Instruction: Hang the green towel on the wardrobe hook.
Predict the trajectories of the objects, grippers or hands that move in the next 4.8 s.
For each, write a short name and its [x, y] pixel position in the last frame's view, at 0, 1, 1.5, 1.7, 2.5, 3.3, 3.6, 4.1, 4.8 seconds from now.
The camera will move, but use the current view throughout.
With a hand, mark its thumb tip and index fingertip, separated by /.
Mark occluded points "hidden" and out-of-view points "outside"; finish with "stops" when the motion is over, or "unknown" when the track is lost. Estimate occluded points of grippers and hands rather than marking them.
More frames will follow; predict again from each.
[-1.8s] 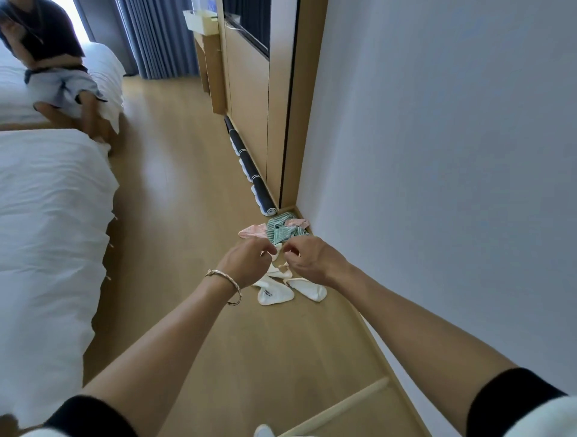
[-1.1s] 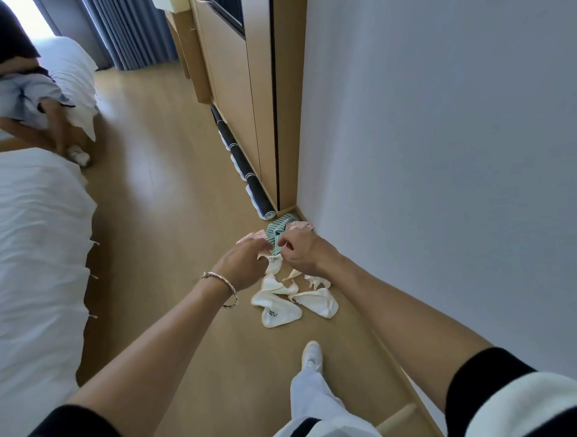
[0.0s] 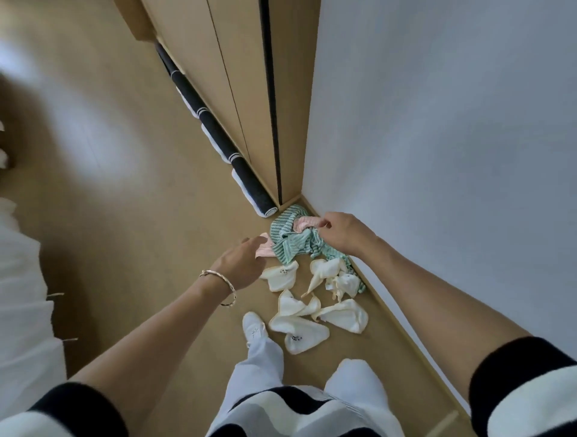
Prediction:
pink striped towel: [266, 246] [266, 246] [266, 246] [262, 246] [304, 266] [376, 184] [402, 168] [482, 274] outside
left hand: [259, 255]/[265, 236] [255, 272]/[257, 266] [247, 259]/[243, 254] [249, 257]/[248, 255] [304, 253]/[311, 250] [341, 131]/[343, 141] [369, 101]/[371, 114] [531, 158]/[492, 170] unknown
right hand: [320, 226]/[317, 227] [286, 282]/[284, 284] [275, 273]/[271, 275] [273, 273]/[269, 274] [308, 261]/[302, 257] [428, 168]/[440, 184] [486, 156]/[501, 171] outside unknown

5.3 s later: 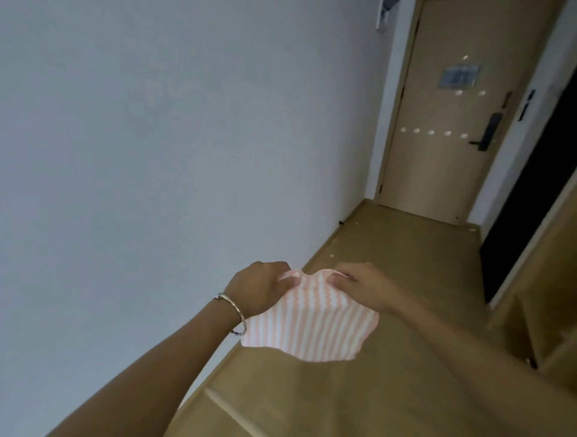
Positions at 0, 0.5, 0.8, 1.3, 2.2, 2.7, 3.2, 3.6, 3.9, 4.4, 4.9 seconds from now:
pink striped towel: [311, 318] [387, 255] [406, 212] [474, 219] outside outside outside outside outside outside outside
left hand: [299, 274]/[291, 283] [389, 213]/[379, 223] [409, 185]/[400, 193] [485, 184]/[489, 190] outside outside outside unknown
right hand: [328, 276]/[337, 289] [415, 230]/[429, 242] [432, 201]/[439, 209] [506, 196]/[508, 199] outside outside outside unknown

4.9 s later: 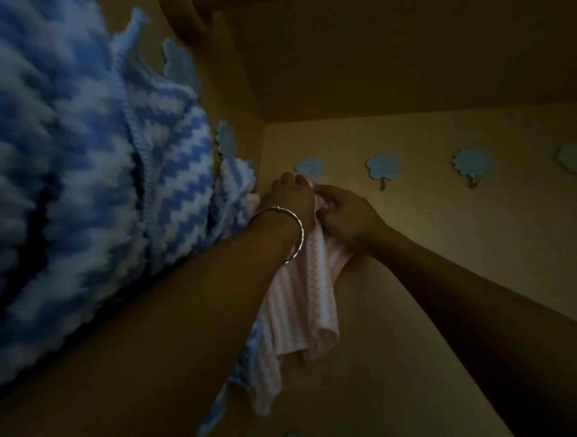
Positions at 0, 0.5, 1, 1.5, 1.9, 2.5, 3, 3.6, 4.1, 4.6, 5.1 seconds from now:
pink striped towel: [308, 275] [317, 251] [317, 251] hidden hidden hidden hidden hidden hidden hidden hidden
left hand: [303, 207]/[297, 177] [315, 285]/[311, 232] outside unknown
right hand: [320, 206]/[311, 179] [320, 284]/[311, 241] outside unknown

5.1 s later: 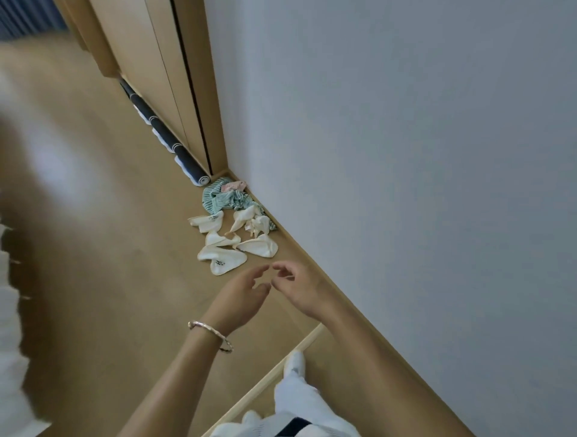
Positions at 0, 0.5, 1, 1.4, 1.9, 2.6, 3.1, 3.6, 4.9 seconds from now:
pink striped towel: [234, 187] [234, 187] [234, 187] [234, 187] [234, 187] [234, 187] [234, 187] [236, 186] [214, 39]
left hand: [268, 284]/[269, 262] [183, 191]/[181, 180] [159, 151]/[159, 146] [178, 105]/[182, 103] [197, 102]/[200, 102] [203, 162]/[207, 159] [216, 193]/[219, 190] [219, 204]/[223, 200] [211, 12]/[217, 18]
right hand: [272, 274]/[270, 261] [191, 182]/[187, 178] [163, 146]/[161, 146] [188, 108]/[189, 110] [213, 105]/[212, 108] [216, 164]/[216, 168] [235, 190]/[237, 190] [240, 189]/[243, 187] [222, 19]/[228, 27]

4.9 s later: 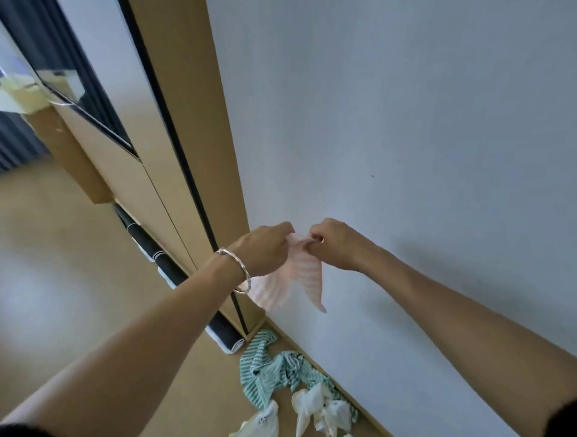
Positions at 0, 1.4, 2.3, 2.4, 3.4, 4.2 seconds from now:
pink striped towel: [290, 273] outside hidden hidden hidden hidden
left hand: [284, 237]/[291, 238] outside unknown
right hand: [304, 241]/[316, 252] outside unknown

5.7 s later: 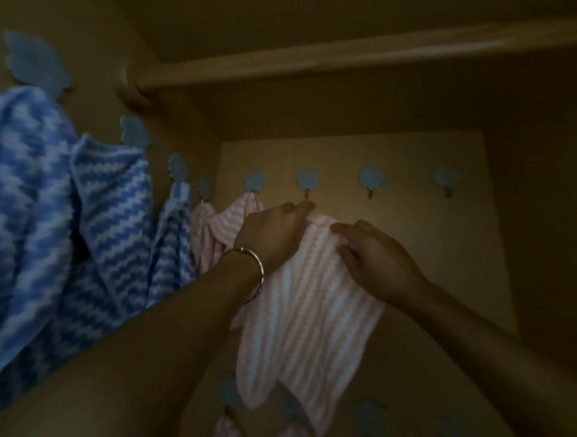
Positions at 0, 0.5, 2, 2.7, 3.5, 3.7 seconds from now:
pink striped towel: [307, 315] [303, 240] [306, 260] hidden hidden hidden
left hand: [304, 214]/[313, 197] [283, 191]/[291, 170] outside/[320, 406] unknown
right hand: [336, 240]/[327, 216] [317, 189]/[314, 169] outside/[301, 399] unknown

